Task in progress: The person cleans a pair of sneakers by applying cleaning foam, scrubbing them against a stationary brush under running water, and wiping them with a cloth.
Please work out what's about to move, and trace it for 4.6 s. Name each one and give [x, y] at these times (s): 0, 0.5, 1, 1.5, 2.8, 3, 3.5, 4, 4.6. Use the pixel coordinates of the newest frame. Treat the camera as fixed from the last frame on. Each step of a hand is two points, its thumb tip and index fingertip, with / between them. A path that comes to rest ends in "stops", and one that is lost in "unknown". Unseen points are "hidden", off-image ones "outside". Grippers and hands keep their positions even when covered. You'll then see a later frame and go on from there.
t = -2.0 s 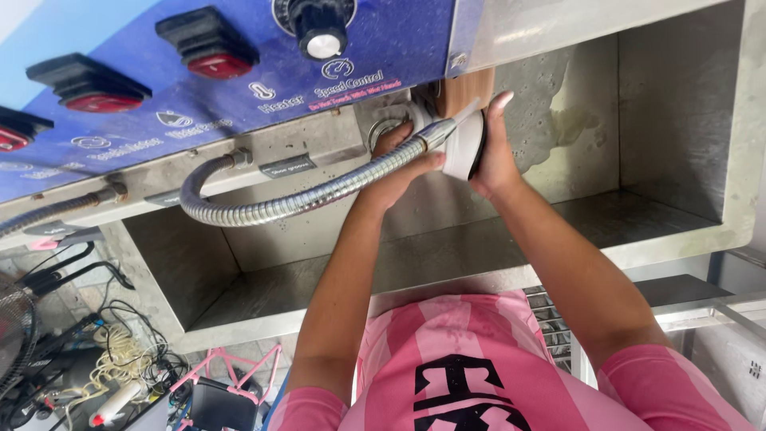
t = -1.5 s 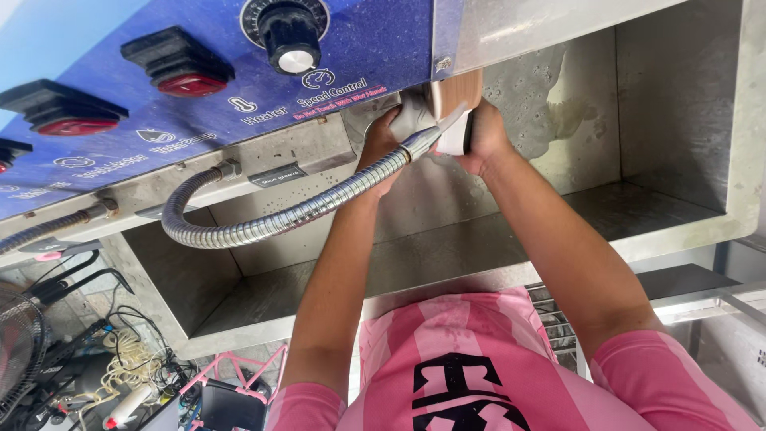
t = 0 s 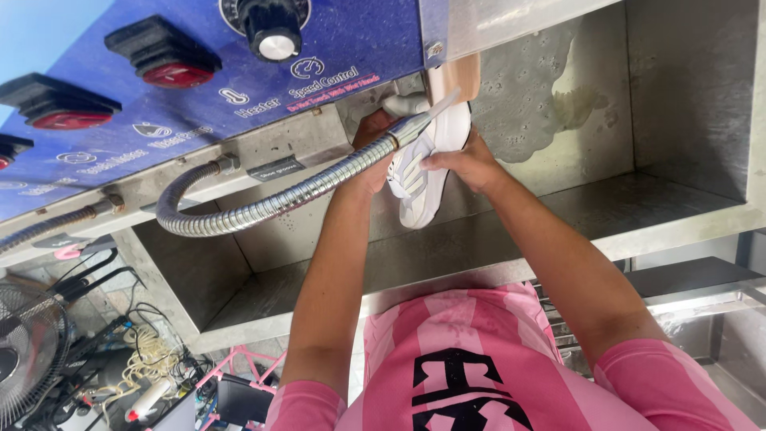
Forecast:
white sneaker with black sole: [427, 158] [428, 168] [440, 178] [435, 156] [518, 168] [516, 187] [507, 163] [511, 198] [494, 178]
left hand: [412, 125]/[415, 121] [403, 114]/[401, 108] [415, 129]/[418, 114] [404, 119]/[406, 116] [398, 144]/[440, 137] [414, 124]/[454, 116] [431, 92]/[462, 88] [431, 110]/[459, 104] [435, 94]/[457, 94]
right hand: [427, 163]/[429, 126] [435, 132]/[429, 114] [462, 162]/[453, 119] [466, 129]/[452, 95] [560, 235]/[603, 179] [526, 256]/[593, 209] [496, 229]/[567, 180] [497, 267]/[559, 236] [485, 261]/[538, 227]

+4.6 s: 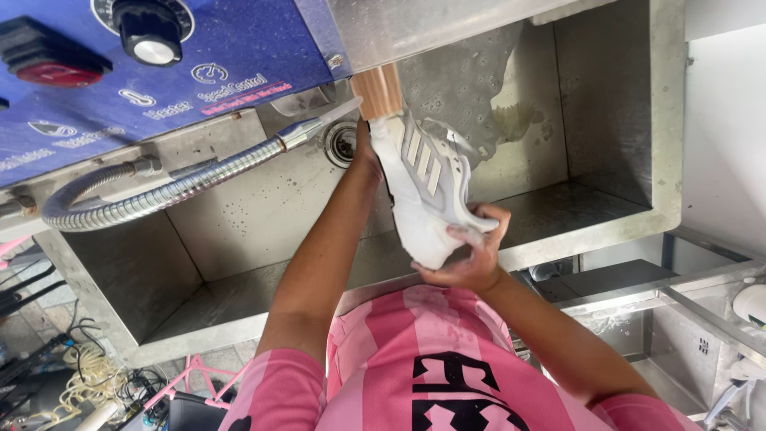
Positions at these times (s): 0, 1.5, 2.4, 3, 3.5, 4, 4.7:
white sneaker with black sole: [427, 180] [419, 187] [444, 226] [438, 219] [443, 210] [429, 214] [426, 213]
left hand: [377, 99]/[399, 100] [383, 107]/[409, 105] [382, 213]/[385, 155] [342, 163]/[358, 121] [403, 212]/[402, 153] [418, 263]/[398, 155] [407, 262]/[371, 165]
right hand: [414, 257]/[455, 224] [444, 244]/[462, 219] [550, 230]/[552, 233] [539, 258]/[496, 178] [508, 268]/[504, 232] [484, 241]/[473, 214] [494, 249]/[501, 229]

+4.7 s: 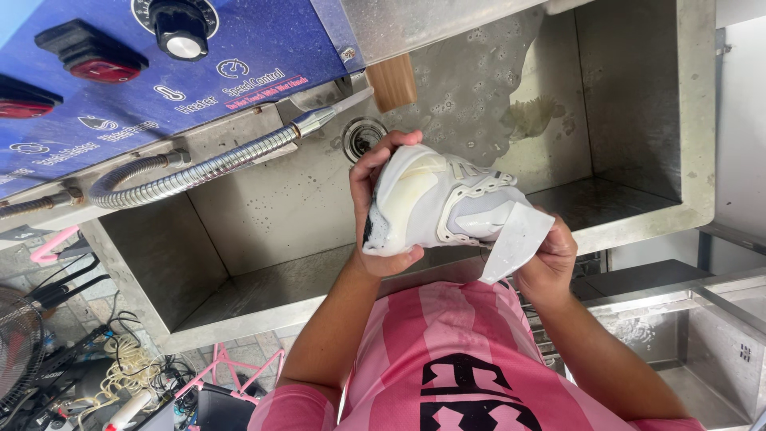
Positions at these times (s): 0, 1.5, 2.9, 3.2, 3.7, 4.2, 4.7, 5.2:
white sneaker with black sole: [440, 204] [546, 183] [528, 213] [533, 205] [541, 217] [542, 217] [529, 214] [471, 186]
left hand: [419, 249]/[384, 155] [472, 246]/[450, 167] [418, 227]/[430, 182] [437, 228]/[440, 183] [447, 250]/[455, 203] [450, 250]/[455, 201] [439, 231]/[445, 188] [349, 184]/[364, 157]
right hand: [511, 242]/[517, 222] [539, 230]/[539, 169] [686, 182]/[591, 157] [692, 183]/[603, 158] [708, 192]/[610, 162] [710, 191]/[611, 160] [691, 172]/[593, 155] [569, 214]/[555, 137]

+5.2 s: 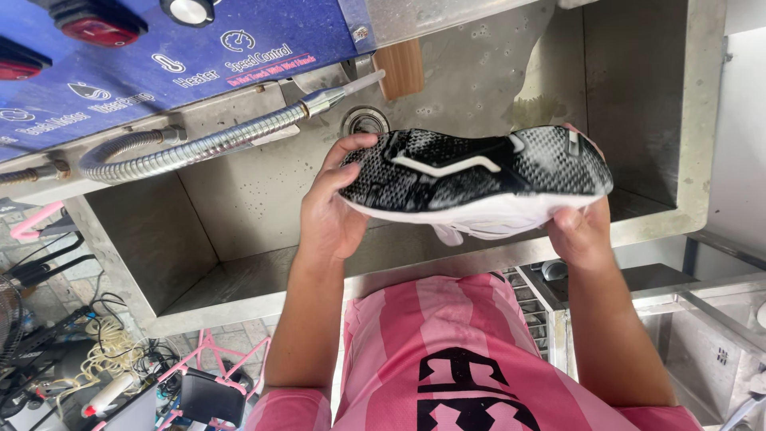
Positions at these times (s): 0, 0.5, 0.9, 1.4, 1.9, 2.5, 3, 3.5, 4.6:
white sneaker with black sole: [476, 180] [486, 191] [509, 197] [441, 220] [327, 254] [265, 277] [368, 221] [415, 148] [303, 237]
left hand: [352, 171]/[368, 145] [393, 200]/[387, 161] [414, 213]/[402, 175] [360, 204]/[365, 195] [235, 276]/[238, 207] [176, 230]/[227, 217] [303, 164]/[327, 159] [379, 79]/[402, 82] [216, 199]/[247, 180]
right hand: [574, 212]/[562, 134] [589, 179]/[577, 136] [615, 181]/[596, 129] [535, 231]/[497, 173] [423, 198]/[383, 210] [308, 280]/[323, 276] [421, 273]/[417, 227] [441, 180]/[422, 157] [358, 285]/[342, 219]

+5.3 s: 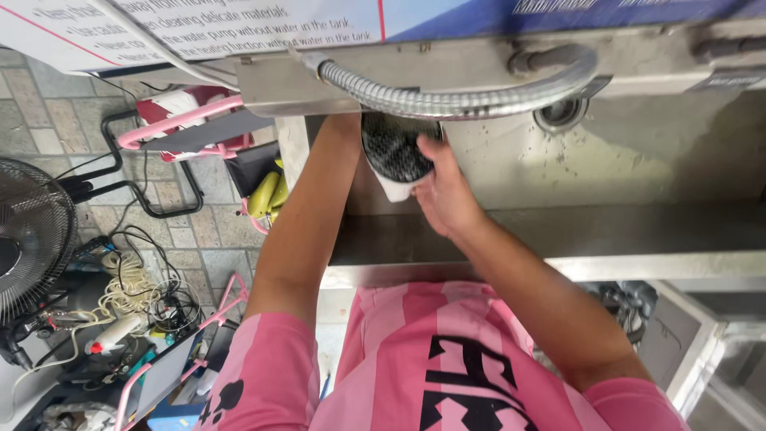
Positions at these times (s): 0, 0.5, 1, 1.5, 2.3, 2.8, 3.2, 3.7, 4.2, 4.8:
white sneaker with black sole: [401, 141] [403, 174] [415, 172] [433, 209] [457, 241] [430, 236] [436, 247] [479, 240] [602, 222] [664, 222]
left hand: [336, 37]/[362, 33] [344, 84]/[381, 84] [356, 76]/[389, 75] [345, 167]/[379, 136] [409, 272]/[385, 162] [370, 209]/[363, 158] [395, 225]/[363, 155] [426, 202]/[415, 141] [573, 286]/[560, 212] [643, 254]/[591, 189]
right hand: [426, 142]/[402, 131] [422, 222]/[422, 173] [439, 203]/[438, 155] [514, 277]/[495, 214] [567, 326]/[538, 245] [520, 253]/[521, 246] [567, 272]/[562, 263] [602, 323]/[577, 282] [627, 266]/[625, 244] outside

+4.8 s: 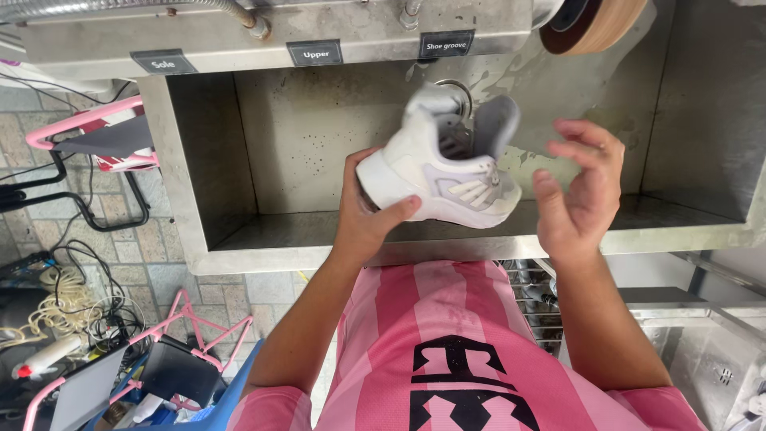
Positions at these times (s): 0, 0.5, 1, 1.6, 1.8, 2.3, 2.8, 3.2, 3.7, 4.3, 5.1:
white sneaker with black sole: [437, 174] [420, 182] [346, 179] [317, 147] [326, 120] [330, 136] [330, 121] [332, 124] [335, 113] [334, 104] [340, 110]
left hand: [415, 201]/[382, 149] [358, 241]/[335, 196] [333, 223]/[343, 214] [322, 152]/[330, 143] [326, 112]/[332, 105] [334, 136]/[341, 130] [332, 104]/[338, 99] [335, 110]/[341, 105] [346, 86]/[350, 83] [342, 76]/[342, 73] [325, 96]/[332, 101]
right hand: [532, 178]/[545, 151] [439, 204]/[438, 169] [363, 193]/[366, 162] [317, 177]/[320, 150] [331, 132]/[319, 124] [338, 156]/[339, 122] [344, 123]/[337, 97] [342, 137]/[346, 100] [348, 113]/[362, 74] [318, 126]/[357, 73] [327, 120]/[362, 71]

